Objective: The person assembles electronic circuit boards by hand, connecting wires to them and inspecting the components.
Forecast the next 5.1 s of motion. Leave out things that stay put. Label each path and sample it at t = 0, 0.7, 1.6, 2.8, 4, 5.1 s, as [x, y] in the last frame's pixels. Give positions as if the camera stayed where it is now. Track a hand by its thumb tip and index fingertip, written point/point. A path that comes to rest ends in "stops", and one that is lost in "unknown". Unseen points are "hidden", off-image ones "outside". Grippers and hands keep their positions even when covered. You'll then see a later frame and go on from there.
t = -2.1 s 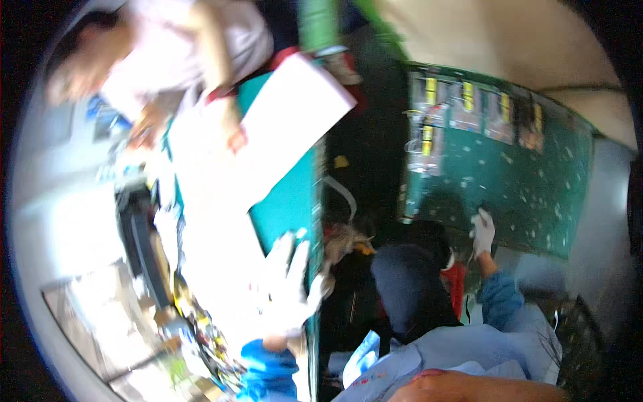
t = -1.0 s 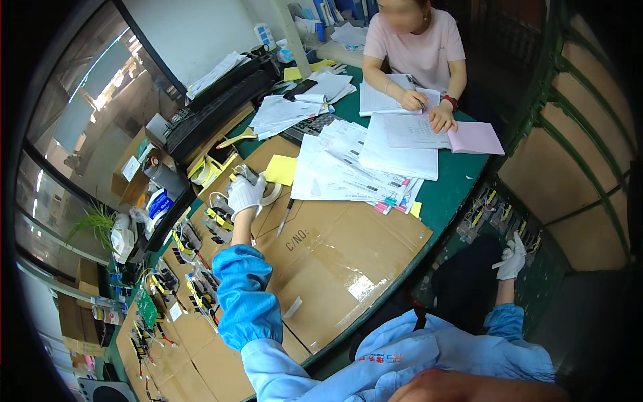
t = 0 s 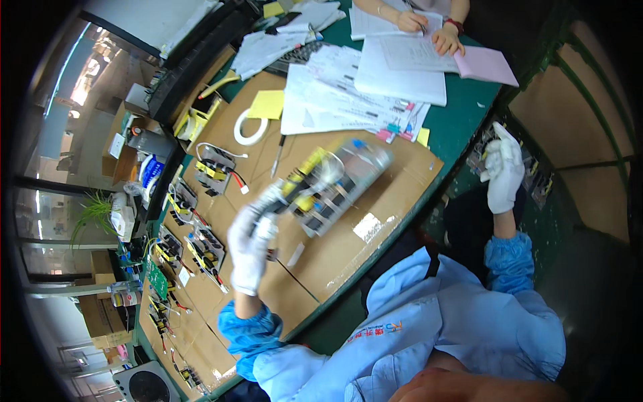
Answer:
circuit board with yellow transformers and wires: [334, 187] [346, 220] [351, 219] [351, 215] [353, 220] [354, 215]
left hand: [275, 215]/[276, 197] [352, 285]/[348, 276] [310, 284]/[307, 287] [352, 246]/[351, 250] [325, 270]/[324, 266] [296, 247]/[306, 228]
right hand: [508, 142]/[499, 127] [387, 222]/[365, 208] [388, 219]/[377, 210] [390, 201]/[389, 202] [406, 182]/[393, 173] [403, 181]/[387, 170]

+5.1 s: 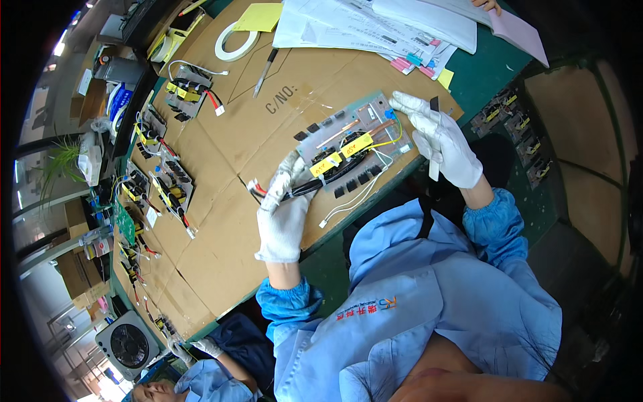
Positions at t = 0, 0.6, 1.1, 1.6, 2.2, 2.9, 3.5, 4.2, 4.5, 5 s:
circuit board with yellow transformers and wires: [352, 149] [329, 123] [331, 123] [328, 123] [330, 121] [326, 122] [335, 131] [358, 163] stops
flat metal hand tool: [434, 146] [421, 160] [411, 172] [403, 174] [396, 176] [412, 154] [426, 133] [373, 121] [355, 116] [325, 115]
left hand: [278, 182]/[291, 159] [266, 160]/[268, 129] [269, 162]/[271, 126] [265, 161]/[269, 127] [267, 159]/[271, 124] [263, 159]/[269, 126] [265, 156]/[286, 137] [277, 158]/[293, 144] [277, 158]/[306, 146] [274, 156]/[304, 143]
right hand: [421, 119]/[400, 102] [410, 155]/[389, 133] [355, 195]/[332, 169] [345, 198]/[322, 171] [338, 204]/[315, 178] [410, 149]/[391, 118] [417, 103]/[392, 92] [360, 131]/[356, 115] [359, 124]/[346, 114] [316, 127]/[344, 118]

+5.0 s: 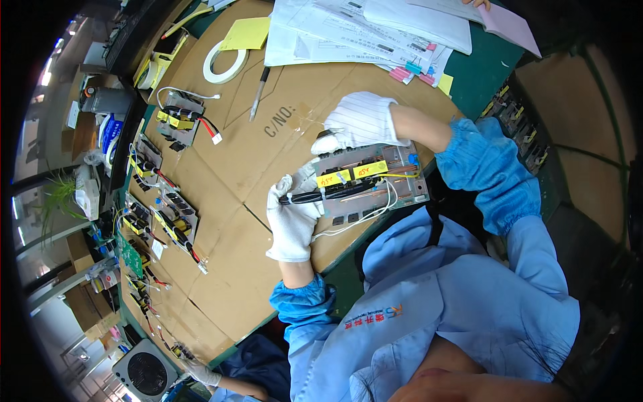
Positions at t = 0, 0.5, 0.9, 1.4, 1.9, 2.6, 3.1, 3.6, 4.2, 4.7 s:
circuit board with yellow transformers and wires: [368, 178] [365, 176] [361, 182] [363, 180] [363, 179] [359, 175] [358, 171] [353, 170] [368, 166] [343, 182]
flat metal hand tool: [325, 134] [323, 121] [380, 134] [450, 157] [457, 163] [450, 155] [443, 153] [427, 167] [456, 165] [442, 153]
left hand: [278, 183]/[307, 165] [283, 180]/[314, 164] [282, 190]/[308, 169] [304, 204]/[310, 168] [313, 201]/[297, 175] [307, 202]/[297, 184] [303, 196]/[290, 177] [297, 192]/[294, 172] [250, 214]/[306, 168] [314, 210]/[303, 182]
right hand: [318, 148]/[345, 135] [314, 132]/[341, 126] [422, 128]/[422, 138] [440, 151]/[421, 153] [438, 158]/[422, 147] [433, 155]/[413, 138] [423, 157]/[409, 136] [414, 157]/[401, 127] [436, 143]/[415, 127] [431, 136]/[416, 158]

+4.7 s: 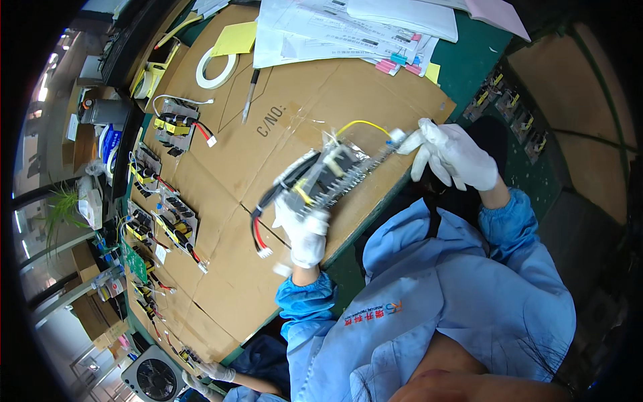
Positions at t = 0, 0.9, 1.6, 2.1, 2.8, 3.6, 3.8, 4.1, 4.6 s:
circuit board with yellow transformers and wires: [337, 176] [342, 156] stops
flat metal hand tool: [434, 140] [408, 121] stops
left hand: [310, 205]/[298, 178] [275, 183]/[294, 161] [275, 180]/[296, 158] [272, 176]/[296, 155] [269, 174]/[298, 153] [270, 174]/[295, 157] stops
right hand: [422, 124]/[409, 148] [388, 118]/[382, 127] [391, 120]/[384, 131] [392, 129]/[382, 123] [392, 118]/[382, 130] [393, 131]/[381, 125] [393, 123]/[383, 131] stops

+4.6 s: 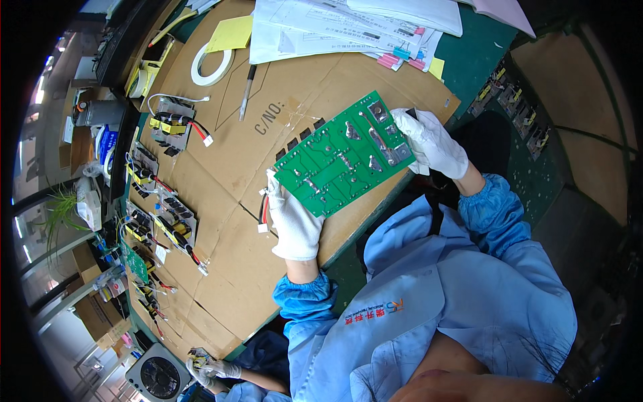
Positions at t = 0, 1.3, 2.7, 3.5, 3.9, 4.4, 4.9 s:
circuit board with yellow transformers and wires: [344, 155] [343, 157] [352, 173] stops
flat metal hand tool: [413, 118] [411, 119] [433, 117] [401, 135] [425, 137] [420, 132] hidden
left hand: [269, 175]/[295, 155] [271, 175]/[295, 159] [280, 175]/[293, 159] stops
right hand: [398, 116]/[384, 129] [396, 116]/[380, 127] [416, 128]/[414, 114] [407, 146]/[407, 130] [408, 141]/[410, 126] [413, 151]/[403, 128] [424, 129]/[417, 108]

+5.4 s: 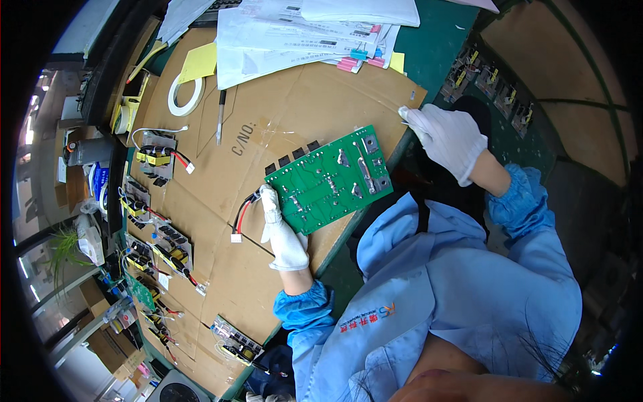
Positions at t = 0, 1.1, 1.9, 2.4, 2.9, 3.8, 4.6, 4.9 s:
left hand: [261, 192]/[273, 175] [247, 193]/[268, 175] [240, 198]/[268, 174] [236, 200]/[265, 176] [239, 196]/[266, 174] [242, 195]/[266, 174] stops
right hand: [419, 123]/[408, 109] [385, 170]/[375, 161] [388, 167]/[380, 162] [387, 164]/[379, 159] [387, 165]/[378, 159] [386, 163]/[380, 159] stops

